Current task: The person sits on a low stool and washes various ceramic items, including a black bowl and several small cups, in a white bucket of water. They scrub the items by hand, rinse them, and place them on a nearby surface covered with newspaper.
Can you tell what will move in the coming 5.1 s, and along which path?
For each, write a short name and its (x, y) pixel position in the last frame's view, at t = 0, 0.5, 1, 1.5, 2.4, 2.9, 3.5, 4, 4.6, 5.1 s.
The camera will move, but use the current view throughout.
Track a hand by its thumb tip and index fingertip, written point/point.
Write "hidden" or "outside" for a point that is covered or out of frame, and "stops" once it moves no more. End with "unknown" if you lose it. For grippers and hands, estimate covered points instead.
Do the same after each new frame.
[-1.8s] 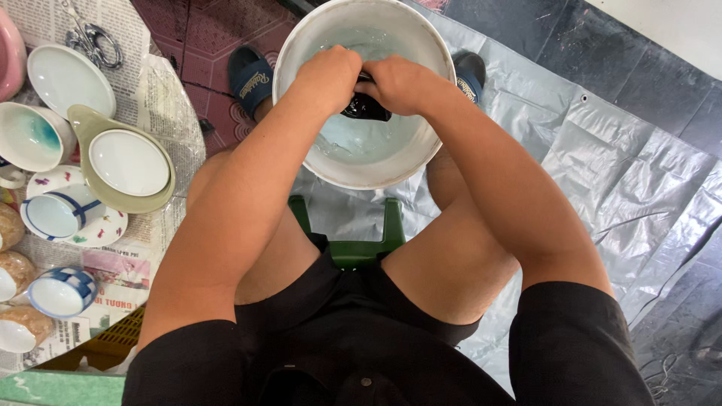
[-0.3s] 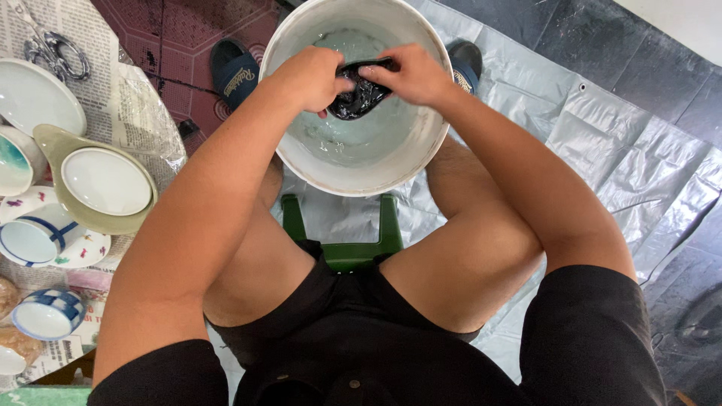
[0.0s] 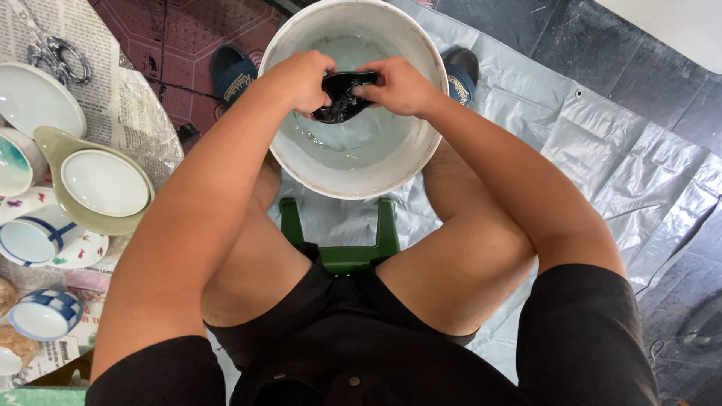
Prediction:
black fish-shaped ceramic dish: (344, 96) (342, 105) (348, 86) (346, 110) (346, 91) (341, 94) (347, 81) (353, 110) (358, 106) (349, 107)
left hand: (328, 102)/(336, 83) (320, 106)/(336, 87) (316, 103)/(330, 86) (325, 116)/(335, 77) (336, 96)/(325, 76) (334, 99)/(327, 77) (324, 121)/(326, 86) (337, 119)/(336, 75) (344, 119)/(346, 94) (340, 104)/(332, 102)
right hand: (358, 91)/(353, 80) (351, 106)/(346, 87) (371, 95)/(354, 76) (365, 107)/(354, 94) (349, 77)/(347, 67) (346, 84)/(344, 71) (368, 83)/(349, 68) (362, 94)/(356, 89) (367, 98)/(355, 87) (363, 92)/(346, 85)

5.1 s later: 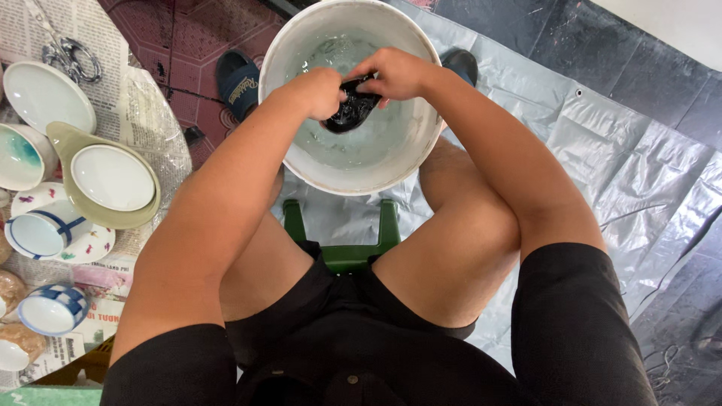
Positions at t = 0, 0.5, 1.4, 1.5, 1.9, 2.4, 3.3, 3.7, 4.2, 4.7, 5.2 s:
black fish-shaped ceramic dish: (351, 106) (347, 99) (359, 109) (357, 114) (353, 81) (349, 83) (343, 82) (341, 86) (351, 78) (347, 106) (334, 98)
left hand: (342, 103)/(335, 102) (345, 86)/(326, 93) (335, 98)/(327, 89) (331, 100)/(324, 92) (349, 75)/(336, 86) (343, 79)/(330, 82) (338, 80)/(318, 74) (317, 99)/(322, 79) (322, 111)/(324, 74) (331, 115)/(324, 80) (334, 97)/(326, 85)
right hand: (364, 90)/(348, 84) (351, 85)/(352, 75) (367, 105)/(363, 91) (361, 107)/(358, 95) (350, 69)/(343, 61) (353, 73)/(347, 68) (346, 72)/(341, 63) (346, 86)/(348, 69) (373, 79)/(353, 66) (352, 93)/(351, 87) (342, 81)/(330, 73)

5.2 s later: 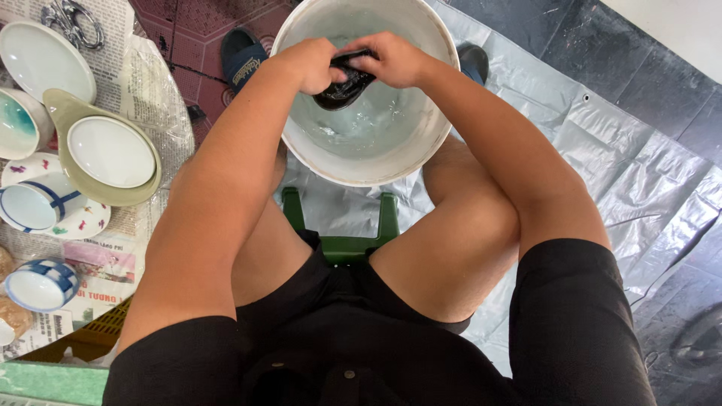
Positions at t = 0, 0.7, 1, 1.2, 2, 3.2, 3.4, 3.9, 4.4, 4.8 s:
black fish-shaped ceramic dish: (344, 81) (353, 89) (355, 79) (356, 68) (357, 60) (368, 42) (365, 49) (367, 44) (363, 37) (360, 48)
left hand: (344, 81)/(337, 68) (335, 78)/(339, 80) (334, 69)/(337, 70) (334, 59)/(338, 62) (326, 48)/(330, 46) (349, 79)/(344, 20) (353, 54)/(346, 42) (339, 49)/(336, 34) (326, 73)/(325, 26) (346, 60)/(325, 45)
right hand: (354, 64)/(342, 55) (354, 79)/(365, 70) (352, 76)/(351, 65) (359, 74)/(360, 55) (356, 65)/(358, 46) (383, 49)/(368, 24) (375, 40)/(367, 25) (375, 46)/(367, 27) (381, 45)/(370, 21) (361, 44)/(362, 24)

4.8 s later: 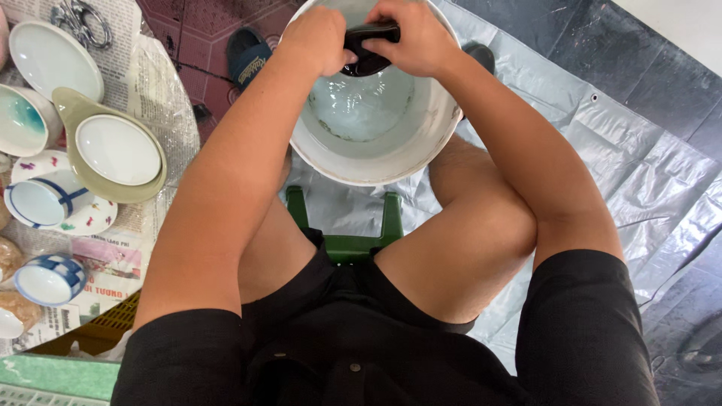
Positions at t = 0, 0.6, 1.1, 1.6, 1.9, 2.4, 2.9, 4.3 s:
black fish-shaped ceramic dish: (369, 50) (305, 33) (101, 270) (160, 260) (164, 246) (155, 245) (152, 256) (112, 216)
blue and white checkered cup: (51, 280) (51, 280) (51, 280) (51, 280) (51, 280) (51, 280) (84, 293) (406, 21)
left hand: (354, 60)/(333, 45) (277, 43)/(269, 84) (101, 311)/(141, 314) (172, 272)/(204, 279) (166, 268)/(207, 275) (131, 306)/(133, 307) (108, 310)/(96, 316) unknown
right hand: (371, 45)/(372, 26) outside (137, 262)/(113, 207) (156, 310)/(131, 303) (177, 281)/(154, 265) (174, 269)/(149, 258) (172, 281)/(151, 266) (427, 21)/outside

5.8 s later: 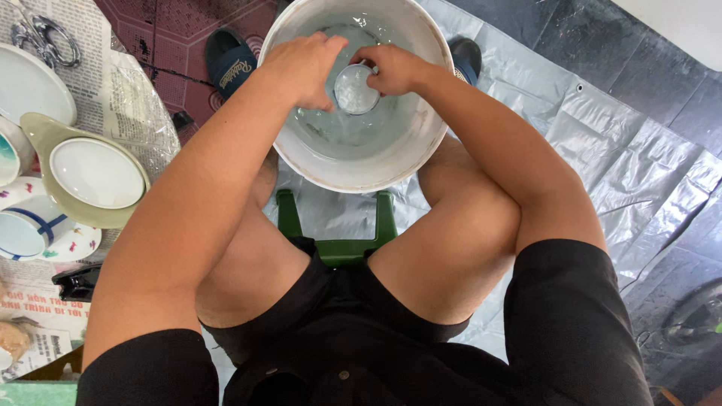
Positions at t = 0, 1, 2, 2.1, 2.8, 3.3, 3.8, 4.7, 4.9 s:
blue and white checkered cup: (357, 89) (359, 70) (349, 58) (346, 57) (343, 106) (332, 117) (347, 108) (344, 62) (343, 52)
left hand: (326, 113)/(342, 40) (350, 107)/(354, 34) (344, 102)/(337, 19) (347, 101)/(339, 17) (330, 132)/(346, 77) (316, 124)/(333, 85) (329, 128)/(352, 80) (346, 108)/(331, 18) (348, 106)/(336, 12)
right hand: (375, 81)/(354, 65) (362, 65)/(370, 39) (347, 106)/(338, 80) (355, 94)/(350, 84) (377, 38)/(362, 32) (379, 40)/(363, 32) (381, 42)/(365, 35) (336, 112)/(348, 94) (326, 121)/(329, 67)

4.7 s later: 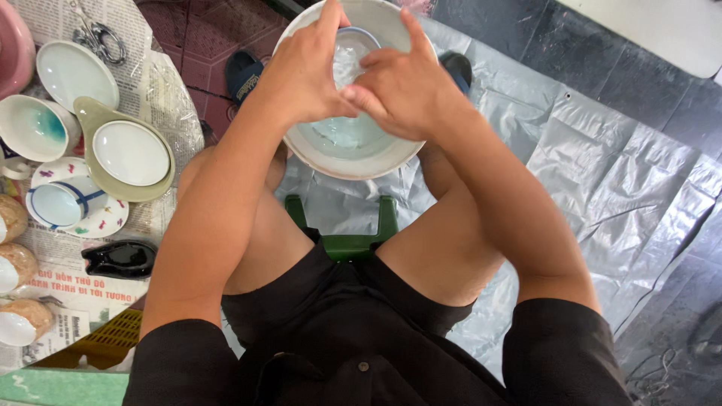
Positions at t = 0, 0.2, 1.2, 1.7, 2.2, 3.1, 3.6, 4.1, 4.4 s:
blue and white checkered cup: (353, 61) (353, 52) (357, 52) (360, 46) (350, 53) (363, 103) (375, 89) (351, 80) (354, 66)
left hand: (355, 99)/(342, 21) (357, 98)/(346, 16) (362, 96)/(348, 16) (359, 90)/(346, 11) (353, 96)/(343, 18) (375, 110)/(348, 108) (368, 116)/(369, 57) (351, 115)/(343, 47) (340, 92)/(341, 42)
right hand: (346, 98)/(357, 87) (337, 103)/(341, 62) (355, 91)/(354, 70) (346, 91)/(345, 64) (353, 77)/(350, 83) (393, 65)/(386, 42) (399, 66)/(384, 61) (365, 88)/(339, 77) (332, 93)/(330, 90)

